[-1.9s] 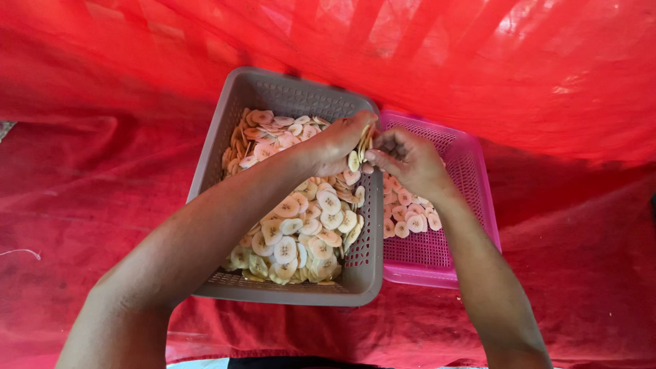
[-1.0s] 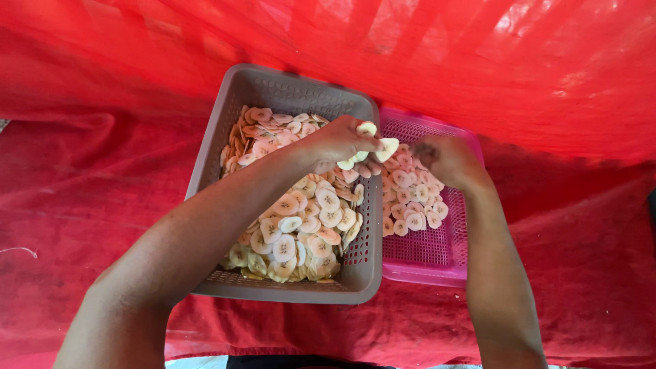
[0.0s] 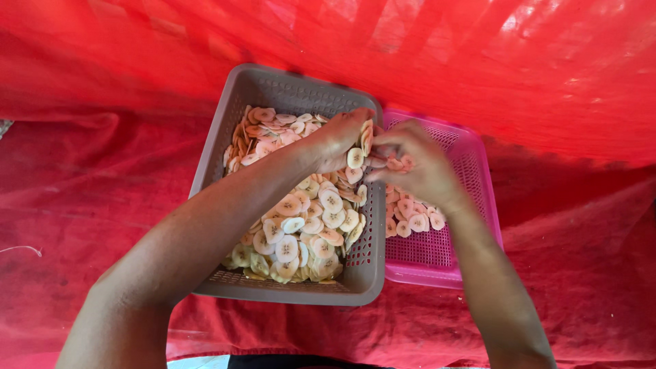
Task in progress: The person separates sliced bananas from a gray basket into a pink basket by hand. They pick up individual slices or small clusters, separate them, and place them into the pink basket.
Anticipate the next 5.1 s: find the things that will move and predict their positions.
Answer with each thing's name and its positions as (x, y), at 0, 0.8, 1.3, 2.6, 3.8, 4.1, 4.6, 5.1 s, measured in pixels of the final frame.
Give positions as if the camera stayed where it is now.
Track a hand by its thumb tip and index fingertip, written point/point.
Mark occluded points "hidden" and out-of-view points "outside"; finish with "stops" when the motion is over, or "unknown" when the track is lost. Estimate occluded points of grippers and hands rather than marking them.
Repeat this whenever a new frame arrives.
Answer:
bunch of banana slices: (362, 145) (368, 126) (377, 124) (376, 142) stops
left hand: (366, 111)/(380, 137) (386, 123)/(388, 132) (385, 122)/(382, 133) (382, 136)/(388, 144) (388, 125)/(391, 136) (375, 116)/(386, 135) (381, 132)/(394, 137) (383, 128)/(389, 136)
right hand: (371, 176)/(375, 144) (404, 134)/(405, 122) (413, 141)/(407, 134) (430, 175)/(425, 174) (424, 167)/(422, 165) (407, 155)/(407, 139) (411, 138)/(405, 130) (411, 155)/(410, 149)

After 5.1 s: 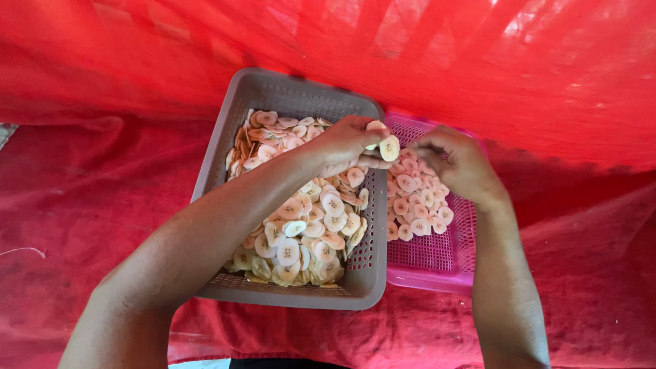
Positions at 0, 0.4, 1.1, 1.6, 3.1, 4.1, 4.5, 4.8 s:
left hand: (387, 130)/(392, 138) (387, 134)/(394, 143) (386, 138)/(390, 138) (390, 139)/(389, 140) (379, 129)/(389, 136) (378, 144)/(383, 135) (380, 141)/(383, 139) (382, 141)/(386, 141)
right hand: (414, 157)/(413, 151) (391, 159)/(398, 144) (433, 150)/(430, 146) (444, 165)/(445, 165) (417, 139)/(415, 130) (409, 139)/(404, 127) (433, 166)/(433, 166) (416, 147)/(413, 139)

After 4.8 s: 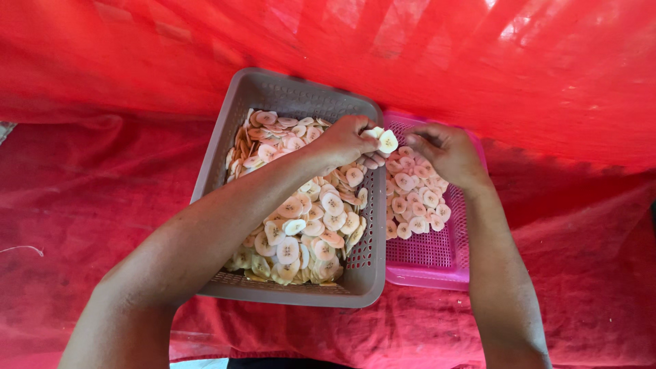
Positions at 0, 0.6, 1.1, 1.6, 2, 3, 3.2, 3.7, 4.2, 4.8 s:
bunch of banana slices: (382, 139) (376, 141) (382, 147) (386, 153) (377, 145) hidden hidden hidden hidden hidden
bunch of banana slices: hidden hidden hidden hidden hidden hidden hidden (352, 168) (355, 160) (351, 125)
left hand: (379, 139)/(383, 139) (375, 136)/(385, 142) (379, 144)/(387, 143) (383, 151)/(389, 146) (377, 141)/(381, 136) (367, 145)/(365, 143) (353, 205)/(359, 158) (338, 198)/(349, 161) (347, 185)/(354, 150) (360, 126)/(362, 119)
right hand: (412, 144)/(410, 136) (421, 150)/(419, 148) (413, 145)/(410, 134) (401, 150)/(397, 140) (413, 144)/(411, 138) (407, 142)/(404, 136) (399, 144)/(395, 138) (394, 146)/(388, 141) (387, 148)/(380, 143) (394, 145)/(388, 138)

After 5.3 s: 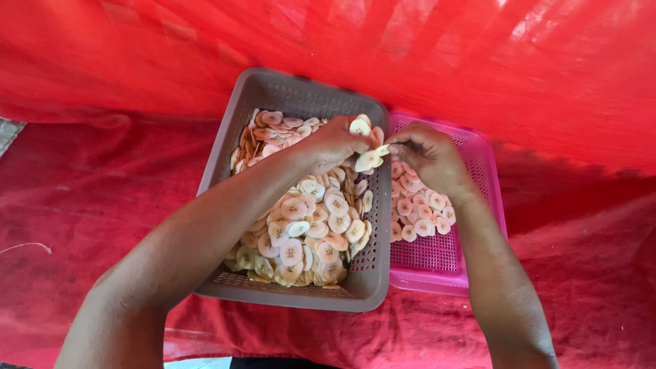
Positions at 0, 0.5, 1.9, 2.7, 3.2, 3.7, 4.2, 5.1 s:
bunch of banana slices: (367, 140) (363, 136) (365, 132) (366, 132) (366, 131) (364, 130) (364, 127) (369, 133)
left hand: (373, 146)/(379, 142) (369, 138)/(373, 133) (371, 154)/(375, 134) (373, 155)/(375, 130) (376, 149)/(375, 132) (376, 138)/(376, 128) (375, 134)/(376, 126) (369, 138)/(380, 133)
right hand: (391, 152)/(388, 145) (444, 157)/(425, 146) (388, 153)/(381, 145) (397, 143)/(393, 142) (412, 148)/(411, 140) (405, 142)/(400, 136) (403, 161)/(403, 145) (412, 149)/(410, 139)

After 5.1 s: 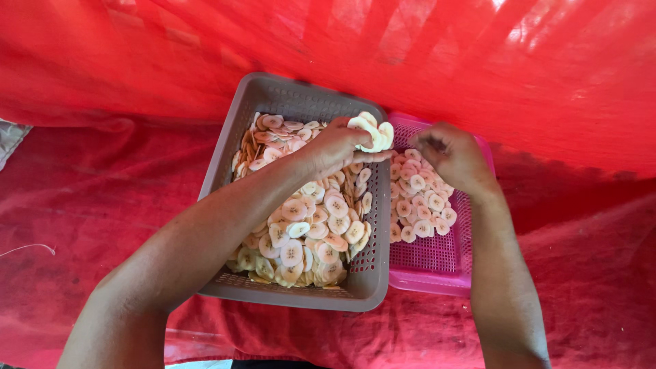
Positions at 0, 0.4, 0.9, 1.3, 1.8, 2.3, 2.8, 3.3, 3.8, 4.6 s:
bunch of banana slices: (371, 133) (374, 138) (371, 135) (379, 147) (379, 144) (377, 144) (379, 151) (380, 144) stops
banana slice: hidden hidden hidden hidden (412, 153) (431, 174) (447, 248) stops
left hand: (371, 138)/(382, 133) (374, 145)/(386, 142) (377, 143)/(384, 136) (384, 159)/(395, 145) (383, 160)/(388, 151) (384, 154)/(386, 140) (385, 162)/(390, 151) (381, 156)/(387, 142) (375, 153)/(388, 139) (378, 149)/(390, 144)
right hand: (414, 149)/(412, 139) (400, 145)/(400, 138) (423, 148)/(419, 145) (386, 150)/(378, 123) (387, 151)/(388, 142) (440, 162)/(426, 154) (381, 155)/(375, 134) (417, 130)/(415, 122) (421, 147)/(415, 137) (386, 137)/(394, 132)

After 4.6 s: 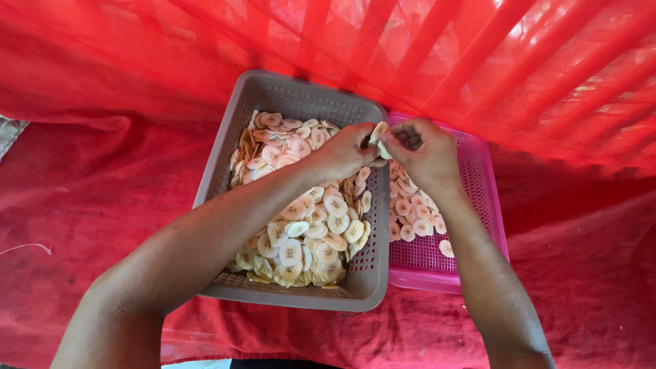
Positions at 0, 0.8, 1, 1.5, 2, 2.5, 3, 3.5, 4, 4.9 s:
right hand: (385, 138)/(393, 133) (435, 148)/(437, 149) (449, 159)/(449, 155) (394, 161)/(393, 137) (398, 146)/(393, 132) (444, 155)/(433, 146) (397, 152)/(397, 141) (427, 154)/(423, 147) (389, 161)/(396, 147) (387, 149)/(387, 134)

